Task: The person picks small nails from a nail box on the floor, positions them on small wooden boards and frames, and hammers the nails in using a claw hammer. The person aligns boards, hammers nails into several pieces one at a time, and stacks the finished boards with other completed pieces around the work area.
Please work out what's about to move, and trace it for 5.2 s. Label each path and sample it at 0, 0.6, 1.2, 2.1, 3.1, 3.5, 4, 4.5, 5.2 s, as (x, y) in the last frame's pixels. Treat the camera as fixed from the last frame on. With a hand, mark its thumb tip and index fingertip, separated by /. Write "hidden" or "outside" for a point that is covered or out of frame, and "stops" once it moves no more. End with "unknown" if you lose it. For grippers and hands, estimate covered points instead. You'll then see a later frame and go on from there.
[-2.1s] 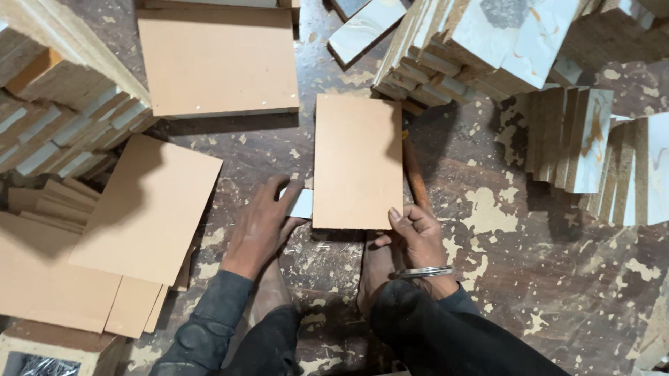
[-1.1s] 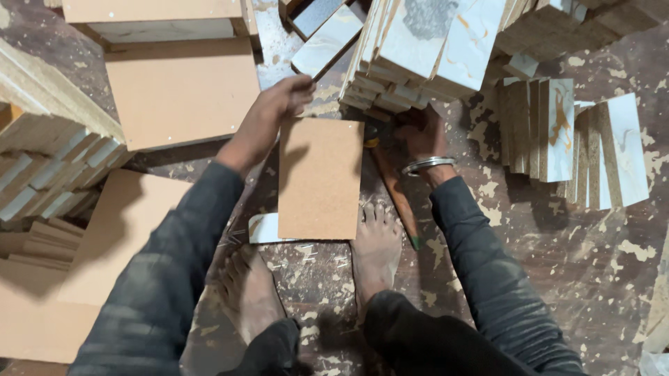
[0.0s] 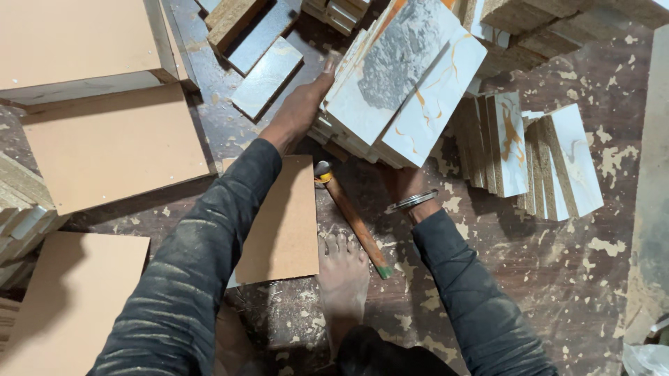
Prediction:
tan rectangular board panel: (280, 221) (280, 221) (280, 221) (280, 221) (278, 171) (275, 172) (268, 170) (270, 167) (268, 165)
small white laminated block: (233, 279) hidden hidden hidden (258, 236) hidden hidden hidden hidden
stack of marble-patterned chipboard strips: (397, 86) (420, 85) (444, 131) (419, 193) stops
left hand: (340, 55)/(342, 80) (366, 86)/(369, 113) (373, 139)/(371, 135) (253, 241)/(239, 216) (238, 238)/(234, 226) (246, 246)/(239, 221) (245, 244)/(236, 218) (243, 236)/(236, 219) (235, 236)/(230, 232)
right hand: (408, 108)/(377, 99) (432, 121)/(407, 101) (475, 159)/(441, 134) (369, 249)/(368, 238) (323, 190)/(319, 185) (317, 195)/(318, 175) (305, 181)/(310, 166) (324, 219)/(331, 203) (312, 222)/(323, 214)

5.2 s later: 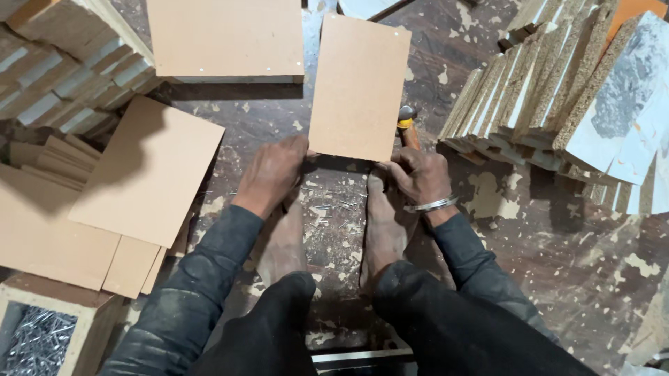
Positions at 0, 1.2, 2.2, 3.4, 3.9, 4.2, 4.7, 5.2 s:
wooden-handled hammer: (411, 139) (411, 139) (423, 167) (428, 209) (436, 217) (445, 212) (424, 208) (437, 199)
small steel nail: hidden hidden (339, 202) (384, 159) stops
left hand: (300, 155)/(298, 149) (305, 178)/(291, 173) (329, 210)/(334, 199) (375, 158)/(377, 152) (379, 157)/(375, 156) (376, 160)/(378, 157) (380, 161)/(378, 157) (350, 167)/(346, 142)
right hand: (379, 159)/(390, 155) (395, 178)/(411, 161) (439, 207)/(440, 201) (434, 248)/(442, 234) (439, 249)/(447, 237) (444, 249)/(453, 239) (435, 249)/(443, 237) (436, 229)/(448, 219)

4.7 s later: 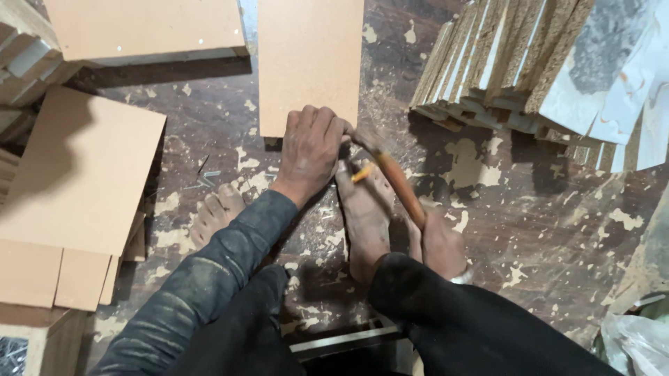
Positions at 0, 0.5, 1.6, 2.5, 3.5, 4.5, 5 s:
wooden-handled hammer: (398, 183) (412, 172) (412, 172) (417, 185) (413, 176) (399, 198) (396, 195)
left hand: (346, 136)/(343, 131) (313, 145)/(305, 118) (254, 136)/(263, 118) (256, 136)/(267, 114) (257, 134)/(268, 112) (269, 130)/(275, 120) (305, 194)/(306, 183)
right hand: (413, 224)/(421, 210) (414, 202)/(426, 191) (402, 183)/(424, 164) (408, 221)/(412, 208) (414, 213)/(424, 200) (403, 232)/(411, 219) (402, 229)/(409, 214)

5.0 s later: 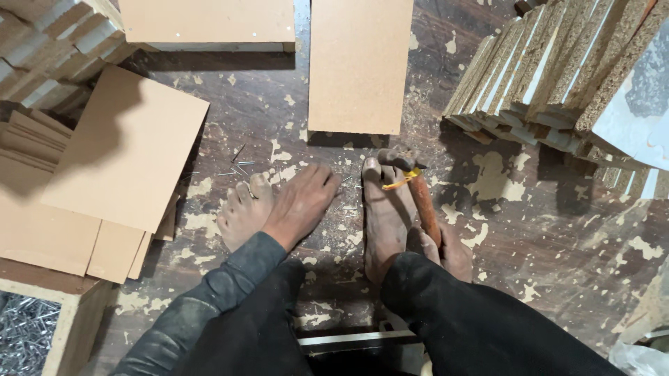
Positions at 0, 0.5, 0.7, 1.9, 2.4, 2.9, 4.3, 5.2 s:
tan rectangular board panel: (359, 59) (359, 59) (359, 59) (359, 59) (359, 59) (359, 59) (359, 59) (372, 58)
wooden-handled hammer: (422, 202) (418, 196) (416, 192) (387, 166) (391, 170) (392, 154) (413, 170) (413, 168)
small steel nail: hidden (321, 178) (316, 169) (325, 125) (325, 126) (325, 126) (342, 130) (350, 135)
left hand: (333, 192)/(335, 182) (314, 177)/(326, 170) (313, 174)/(318, 161) (319, 130)/(317, 121) (321, 131)/(319, 121) (322, 130)/(319, 122) (338, 133)/(336, 125) (347, 142)/(341, 126)
right hand: (423, 235)/(431, 221) (420, 230)/(426, 216) (416, 226)/(424, 214) (407, 204)/(412, 184) (405, 201)/(414, 183) (405, 193)/(415, 180) (416, 204)/(424, 192) (417, 207)/(425, 198)

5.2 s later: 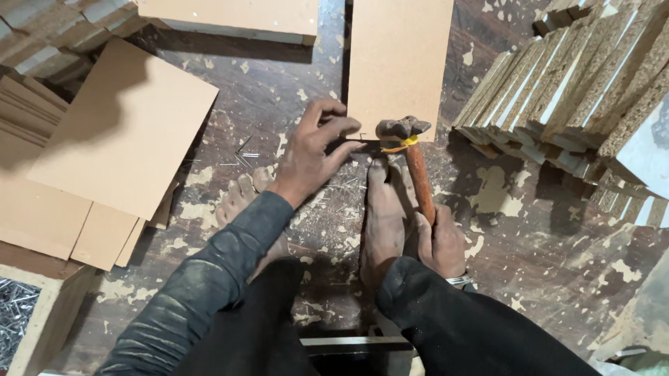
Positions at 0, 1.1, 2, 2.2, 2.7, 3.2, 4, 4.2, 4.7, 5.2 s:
wooden-handled hammer: (418, 175) (410, 187) (419, 191) (404, 187) (442, 180) (418, 175) (419, 178) (457, 202) (440, 200) (432, 184)
left hand: (359, 144)/(355, 127) (355, 141)/(363, 112) (364, 144)/(366, 112) (361, 141)/(366, 111) (360, 141)/(364, 111) (362, 140)/(368, 113) stops
right hand: (419, 215)/(427, 207) (419, 231)/(423, 219) (422, 230)/(431, 216) (420, 224)/(429, 207) (442, 217)/(449, 208) (427, 218)/(434, 210) (426, 222)/(430, 216) (447, 236)/(448, 223) (441, 235)/(445, 227) (436, 228)/(444, 222)

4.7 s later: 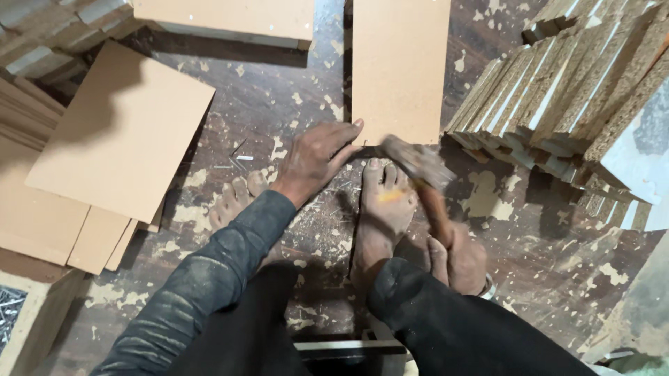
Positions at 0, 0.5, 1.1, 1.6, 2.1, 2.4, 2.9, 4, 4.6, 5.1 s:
tan rectangular board panel: (398, 65) (400, 66) (400, 68) (401, 67) (401, 69) (400, 70) (376, 71) (355, 161) (338, 158) (376, 121)
wooden-handled hammer: (434, 204) (425, 188) (443, 209) (424, 207) (418, 176) (431, 179) (439, 187) (488, 153) (488, 153) hidden
left hand: (357, 148)/(361, 121) (356, 146)/(364, 122) (359, 151)/(361, 123) (359, 150)/(361, 118) (359, 153)/(354, 110) (368, 157)/(357, 120) (333, 126)/(335, 127) (288, 158)/(290, 158) (283, 111)/(292, 107) (283, 122)/(288, 100)
right hand: (435, 237)/(438, 230) (430, 231)/(437, 225) (436, 240)/(443, 232) (428, 230)/(435, 215) (422, 213)/(434, 209) (424, 221)/(424, 225) (431, 217)/(415, 227) (392, 164)/(418, 126) (396, 172)/(391, 161) (423, 161)/(409, 171)

